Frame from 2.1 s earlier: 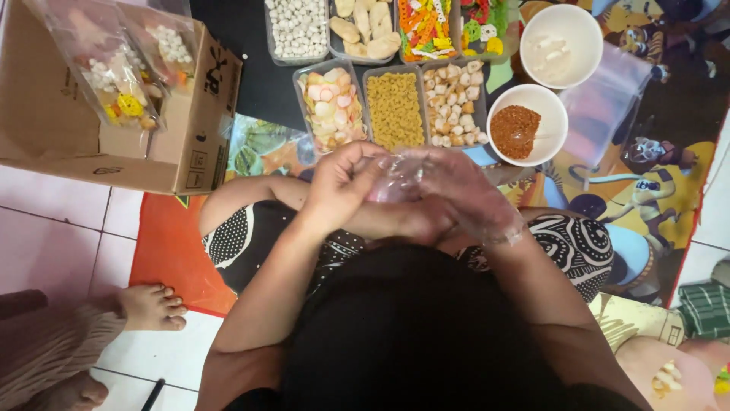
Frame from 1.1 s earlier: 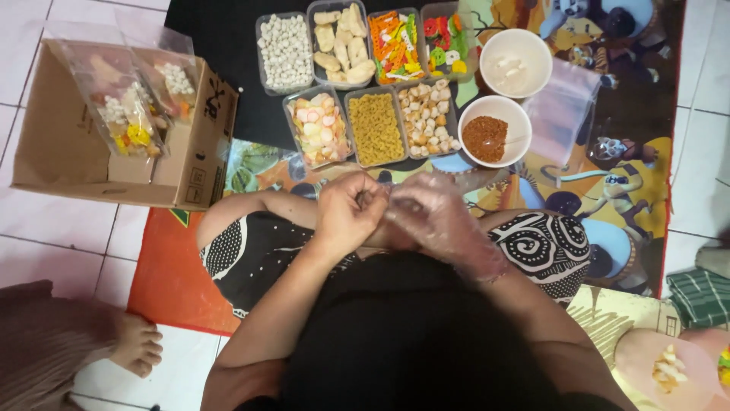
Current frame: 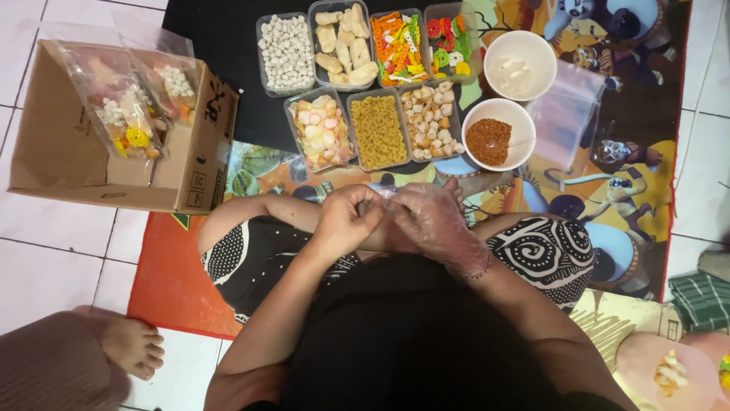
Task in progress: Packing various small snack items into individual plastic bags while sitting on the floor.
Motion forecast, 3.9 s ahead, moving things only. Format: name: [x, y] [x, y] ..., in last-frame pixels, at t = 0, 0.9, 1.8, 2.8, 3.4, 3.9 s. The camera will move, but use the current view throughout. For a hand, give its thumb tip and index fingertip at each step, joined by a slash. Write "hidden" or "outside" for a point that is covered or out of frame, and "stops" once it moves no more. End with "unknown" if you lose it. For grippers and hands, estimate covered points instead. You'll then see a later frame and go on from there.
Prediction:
small clear plastic bag: [386, 194] [378, 195] [377, 194] [325, 111] [292, 70] [260, 51]
left hand: [380, 212]/[379, 207] [379, 215]/[377, 211] [376, 205]/[372, 211] [330, 133]/[316, 117] [304, 101]/[293, 84] [270, 58]/[259, 57]
right hand: [390, 209]/[394, 212] [381, 207]/[382, 201] [381, 202]/[393, 198] [321, 120]/[330, 118] [284, 87]/[287, 78] [267, 32]/[267, 26]

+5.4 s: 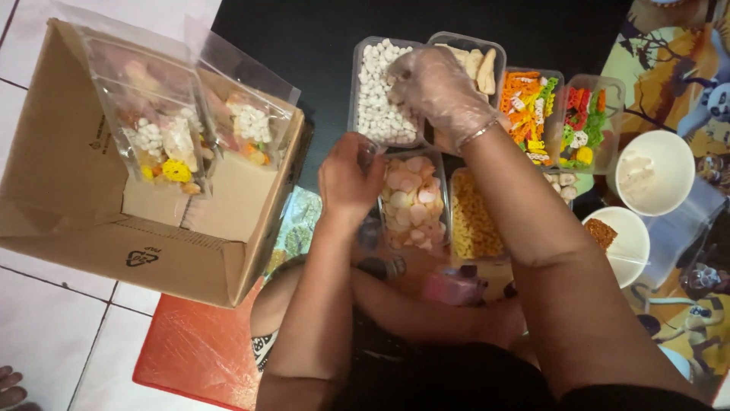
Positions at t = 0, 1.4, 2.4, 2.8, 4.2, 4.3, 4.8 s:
small clear plastic bag: [370, 152] [368, 152] [372, 151] [376, 154] [387, 141] [386, 136] [401, 133]
left hand: [384, 158]/[370, 152] [379, 159]/[368, 149] [379, 158]/[371, 152] [381, 161]/[376, 156] [396, 150]/[381, 141] [393, 145]/[379, 133] [401, 147]/[389, 134]
right hand: [395, 95]/[388, 88] [409, 124]/[407, 115] [446, 101]/[442, 105] [427, 123]/[440, 122] [443, 112]/[440, 109] [446, 112]/[443, 107] [454, 113]/[447, 115]

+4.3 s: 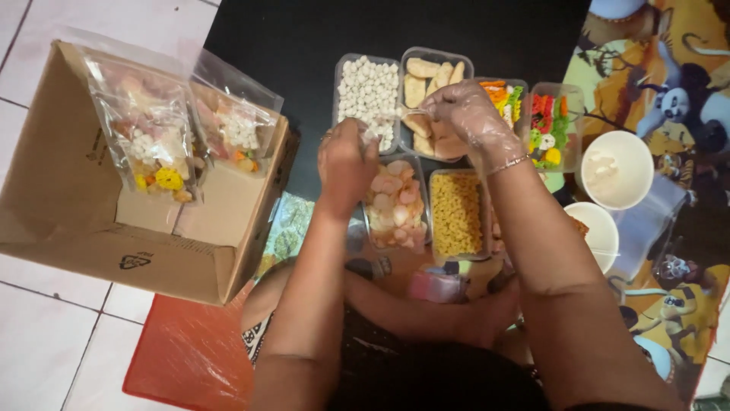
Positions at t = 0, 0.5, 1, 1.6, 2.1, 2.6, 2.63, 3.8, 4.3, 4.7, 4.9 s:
small clear plastic bag: [371, 134] [385, 130] [387, 124] [352, 115] [373, 123] [373, 114] [373, 114] [391, 124] [390, 124] [376, 117] [368, 118]
small clear plastic spoon: [401, 112] [409, 118] hidden hidden [398, 111] [408, 99] [408, 98] [413, 110] [397, 113] stops
left hand: [378, 141]/[365, 131] [385, 143]/[374, 132] [389, 134]/[380, 121] [361, 122]/[352, 113] [383, 132]/[373, 123] [382, 121]/[373, 113] [381, 121]/[374, 114] [387, 134]/[379, 129] [388, 137]/[380, 120] [380, 126]/[376, 112] [373, 126]/[368, 121]
right hand: [426, 111]/[423, 107] [433, 111]/[427, 113] [411, 118]/[399, 121] [414, 108]/[420, 104] [406, 110]/[401, 109] [436, 86]/[427, 85] [441, 88]/[429, 87] [431, 101]/[430, 107] [403, 108]/[399, 115] [439, 82]/[429, 72] [432, 81]/[429, 91]

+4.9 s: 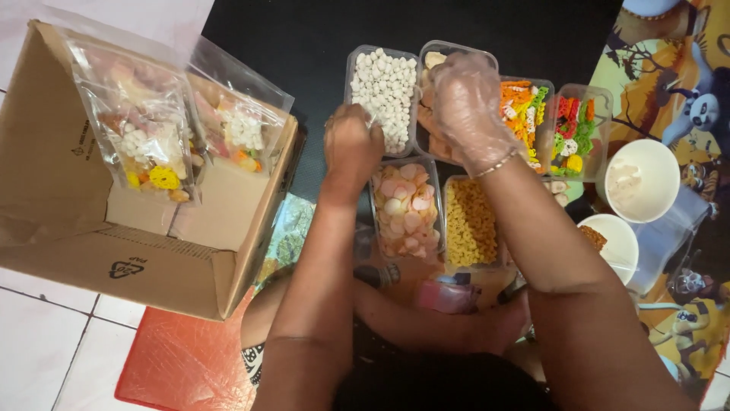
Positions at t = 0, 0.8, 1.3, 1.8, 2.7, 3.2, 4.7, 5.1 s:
small clear plastic bag: [370, 118] [383, 117] [380, 118] [389, 121] [362, 112] [365, 119] [388, 125] [389, 118]
small clear plastic spoon: [404, 111] [405, 106] [420, 98] [407, 110] [402, 120] [400, 124] [409, 115] [404, 109]
left hand: [375, 127]/[369, 121] [396, 117]/[389, 102] [381, 126]/[374, 115] [390, 132]/[380, 120] [374, 113]/[365, 107] [375, 123]/[366, 116] [388, 130]/[382, 127] [394, 129]/[389, 113]
right hand: [439, 82]/[437, 93] [415, 101]/[409, 98] [452, 87]/[442, 86] [425, 99]/[419, 111] [419, 115]/[432, 127] [411, 125]/[405, 121] [435, 112]/[422, 106] [415, 113]/[406, 105]

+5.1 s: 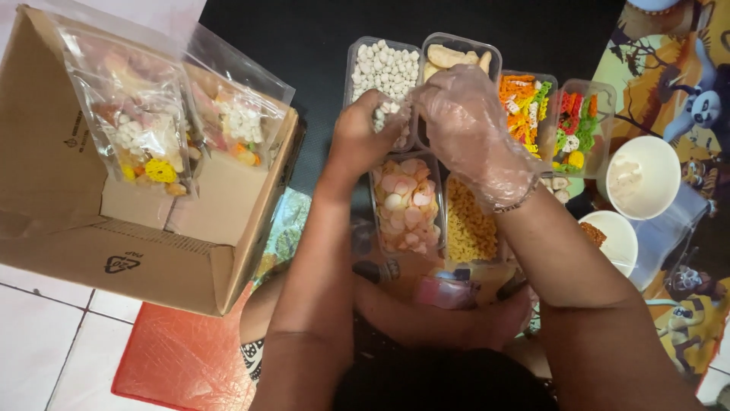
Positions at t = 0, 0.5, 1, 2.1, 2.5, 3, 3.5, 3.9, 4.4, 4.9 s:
small clear plastic bag: [390, 112] [404, 116] [411, 119] [412, 119] [415, 126] [415, 125] [417, 130] [398, 127] [364, 100] [364, 108]
small clear plastic spoon: [407, 103] [425, 106] [434, 109] [437, 108] [438, 108] hidden hidden hidden hidden [397, 114]
left hand: [395, 124]/[391, 107] [397, 138]/[407, 102] [399, 139]/[410, 103] [404, 136]/[410, 106] [408, 134]/[416, 112] [413, 131]/[416, 105] [415, 127]/[423, 116] [406, 117]/[410, 110] [374, 104]/[370, 81] [361, 102]/[361, 92]
right hand: [418, 107]/[410, 99] [432, 108]/[436, 97] [450, 105]/[445, 95] [468, 100]/[455, 97] [453, 105]/[449, 98] [450, 112]/[445, 106] [454, 107]/[443, 104] [494, 76]/[477, 70] [437, 130]/[441, 113] [414, 118]/[405, 119]

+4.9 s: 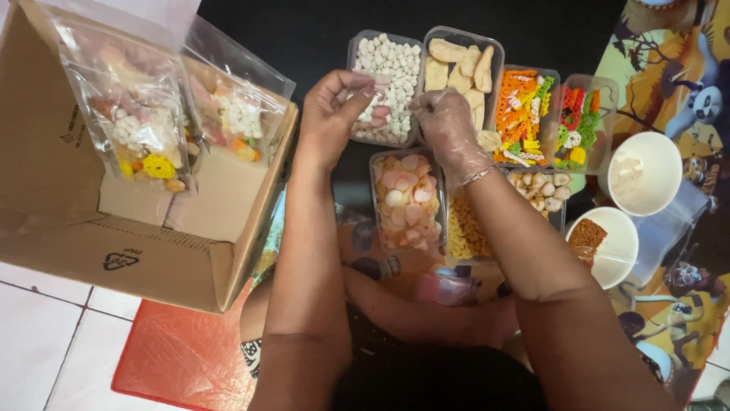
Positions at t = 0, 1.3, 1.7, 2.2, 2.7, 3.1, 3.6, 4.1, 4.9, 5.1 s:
small clear plastic bag: [370, 103] [363, 107] [373, 110] [368, 100] [390, 112] [393, 113] [400, 116] [404, 120] [411, 123] [399, 119]
small clear plastic spoon: [403, 110] [411, 108] [407, 109] [424, 97] [436, 91] [439, 90] [426, 103] [426, 109] [436, 109] hidden
left hand: [367, 96]/[367, 87] [383, 110]/[366, 105] [394, 115]/[374, 110] [381, 108]/[371, 92] [396, 125]/[389, 114] [399, 126]/[394, 111] [403, 134]/[393, 119] [417, 140]/[418, 115] [410, 120]/[419, 124] [391, 110]/[402, 107]
right hand: [420, 113]/[411, 115] [422, 108]/[414, 111] [420, 108]/[412, 101] [443, 99]/[432, 92] [464, 92]/[452, 87] [462, 92]/[455, 87] [454, 98]/[442, 96] [437, 106]/[429, 109] [459, 99]/[458, 99] [480, 83]/[473, 86]

